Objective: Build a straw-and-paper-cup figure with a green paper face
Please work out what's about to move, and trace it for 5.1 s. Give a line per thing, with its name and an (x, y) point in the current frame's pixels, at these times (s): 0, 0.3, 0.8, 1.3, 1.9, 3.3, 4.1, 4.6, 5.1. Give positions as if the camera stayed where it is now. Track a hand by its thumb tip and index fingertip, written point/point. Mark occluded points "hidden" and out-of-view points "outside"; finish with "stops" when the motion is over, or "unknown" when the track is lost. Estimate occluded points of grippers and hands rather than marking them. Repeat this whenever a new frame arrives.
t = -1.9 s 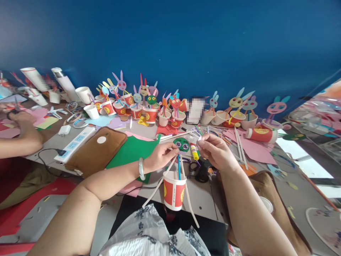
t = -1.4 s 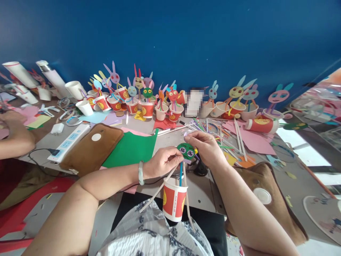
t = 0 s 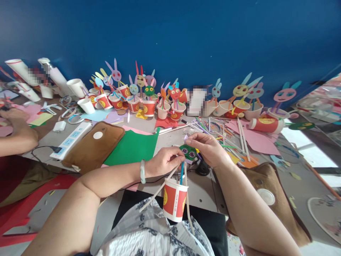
red paper cup with straws: (175, 201) (174, 201) (174, 201) (174, 196) (173, 194) (175, 194) stops
green paper face: (188, 153) (188, 153) (188, 152) (186, 148) (183, 144) stops
left hand: (187, 157)/(182, 162) (187, 157)/(182, 162) (187, 156)/(182, 161) (187, 153)/(181, 158) (183, 152)/(179, 155) (183, 154)/(180, 154) stops
right hand: (184, 140)/(187, 142) (183, 143)/(186, 142) (183, 142)/(187, 136) (183, 140)/(183, 134) (184, 152)/(185, 153) (192, 134)/(195, 136) (188, 133)/(192, 139) stops

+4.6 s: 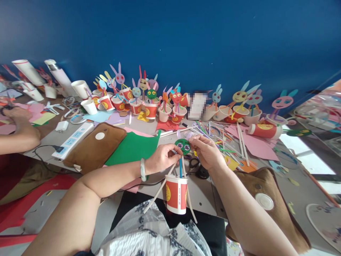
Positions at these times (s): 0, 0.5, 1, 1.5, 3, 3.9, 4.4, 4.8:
red paper cup with straws: (176, 194) (176, 195) (176, 195) (176, 195) (175, 191) (178, 185) (170, 179) (169, 174)
green paper face: (183, 146) (184, 147) (184, 148) (184, 148) (182, 145) (180, 139) (188, 134) (182, 148)
left hand: (183, 157)/(181, 155) (183, 157)/(181, 156) (182, 157)/(181, 155) (182, 157)/(181, 156) (182, 155)/(179, 153) (185, 151)/(179, 149) (181, 146)/(175, 148) (178, 143)/(174, 145)
right hand: (188, 137)/(192, 142) (189, 137)/(193, 142) (188, 137)/(193, 142) (186, 141)/(194, 136) (185, 138)/(184, 143) (181, 141)/(186, 148) (187, 137)/(189, 144) (185, 145)/(185, 141)

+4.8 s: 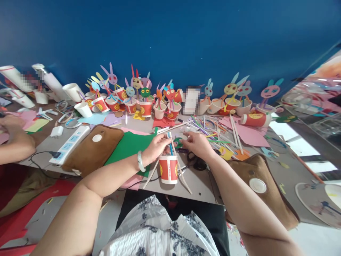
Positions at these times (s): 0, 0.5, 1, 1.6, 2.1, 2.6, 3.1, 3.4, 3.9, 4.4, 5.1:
red paper cup with straws: (168, 169) (169, 167) (168, 166) (168, 164) (166, 166) (166, 175) (167, 174) (167, 176) (168, 176) (168, 179) (168, 180)
black hot glue gun: (200, 163) (200, 163) (197, 159) (202, 148) (206, 149) (190, 161) (184, 160) (180, 161) (182, 164) (173, 163) (171, 164)
left hand: (175, 138)/(171, 141) (173, 137)/(169, 139) (172, 138)/(170, 139) (173, 136)/(169, 137) (175, 137)/(170, 139) (178, 149)/(176, 148) (179, 145)/(175, 147) (180, 145)/(177, 146) (179, 146)/(176, 148) (182, 149)/(174, 151) (180, 150)/(175, 151)
right hand: (181, 139)/(182, 136) (209, 150)/(210, 149) (195, 153)/(202, 147) (204, 147)/(224, 137) (209, 145)/(216, 140) (195, 155)/(195, 155) (192, 156)/(194, 152) (190, 159)/(191, 158) (193, 158)/(195, 164) (186, 159)/(189, 165) (187, 160)/(190, 173)

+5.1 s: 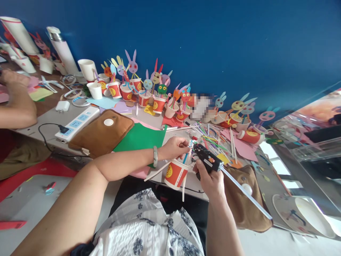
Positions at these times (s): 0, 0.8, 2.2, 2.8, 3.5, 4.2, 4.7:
red paper cup with straws: (176, 175) (176, 176) (175, 175) (175, 160) (170, 147) (170, 151) (171, 154)
black hot glue gun: (207, 158) (205, 157) (206, 156) (228, 159) (204, 157) (202, 166) (202, 166)
left hand: (191, 149)/(187, 150) (193, 151)/(187, 151) (193, 150)/(186, 150) (185, 136)/(182, 137) (182, 126)/(177, 130) (182, 129)/(180, 132) (184, 132)/(180, 133)
right hand: (198, 159)/(196, 171) (196, 159)/(196, 170) (196, 159)/(198, 172) (213, 161)/(214, 166) (201, 161)/(210, 156) (196, 146)/(201, 147) (198, 144)/(198, 144)

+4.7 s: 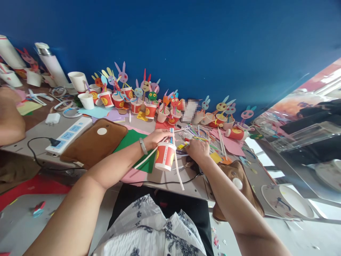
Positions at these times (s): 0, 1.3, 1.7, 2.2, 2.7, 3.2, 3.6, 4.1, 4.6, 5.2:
red paper cup with straws: (165, 156) (167, 167) (169, 168) (168, 169) (168, 169) (169, 170) (170, 171) (169, 170) (168, 172) (169, 173)
green paper face: (187, 143) (194, 129) (187, 132) (190, 130) (181, 134) (179, 135) (180, 135) (180, 135) (181, 137) (182, 137)
left hand: (175, 134)/(172, 136) (180, 142)/(175, 144) (181, 143)/(176, 145) (180, 144)/(175, 146) (180, 144)/(176, 146) (182, 144)/(177, 146) (180, 140)/(175, 147) (181, 139)/(175, 146) (183, 141)/(176, 147) (181, 142)/(176, 148)
right hand: (190, 145)/(190, 145) (195, 131)/(198, 130) (189, 133)/(191, 136) (187, 134)/(185, 137) (181, 137)/(187, 143) (179, 138)/(183, 143) (179, 138)/(183, 144) (178, 139)/(182, 143) stops

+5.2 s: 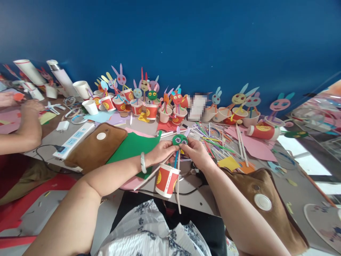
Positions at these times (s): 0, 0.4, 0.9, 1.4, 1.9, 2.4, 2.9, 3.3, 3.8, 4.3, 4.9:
red paper cup with straws: (167, 181) (167, 182) (168, 182) (168, 182) (167, 182) (167, 181) (167, 182) (167, 182) (168, 181) (171, 174) (171, 175)
green paper face: (180, 141) (179, 141) (178, 141) (178, 141) (178, 141) (178, 141) (179, 141) (179, 142) (180, 141) (188, 137) (188, 137)
left hand: (181, 146)/(176, 153) (182, 145)/(175, 153) (183, 146)/(176, 151) (182, 147)/(175, 152) (181, 146)/(175, 153) (180, 149)/(177, 153) (181, 148)/(176, 153) (183, 149)/(177, 152) (183, 149)/(178, 153) (171, 135)/(171, 134) (172, 136)/(169, 132)
right hand: (178, 144)/(180, 146) (178, 144)/(179, 145) (178, 143)/(180, 147) (176, 144)/(180, 146) (177, 144)/(179, 146) (178, 144)/(181, 146) (178, 144)/(180, 146) (179, 145)/(180, 146) (180, 145)/(181, 146) (187, 140)/(190, 143) (186, 141)/(189, 143)

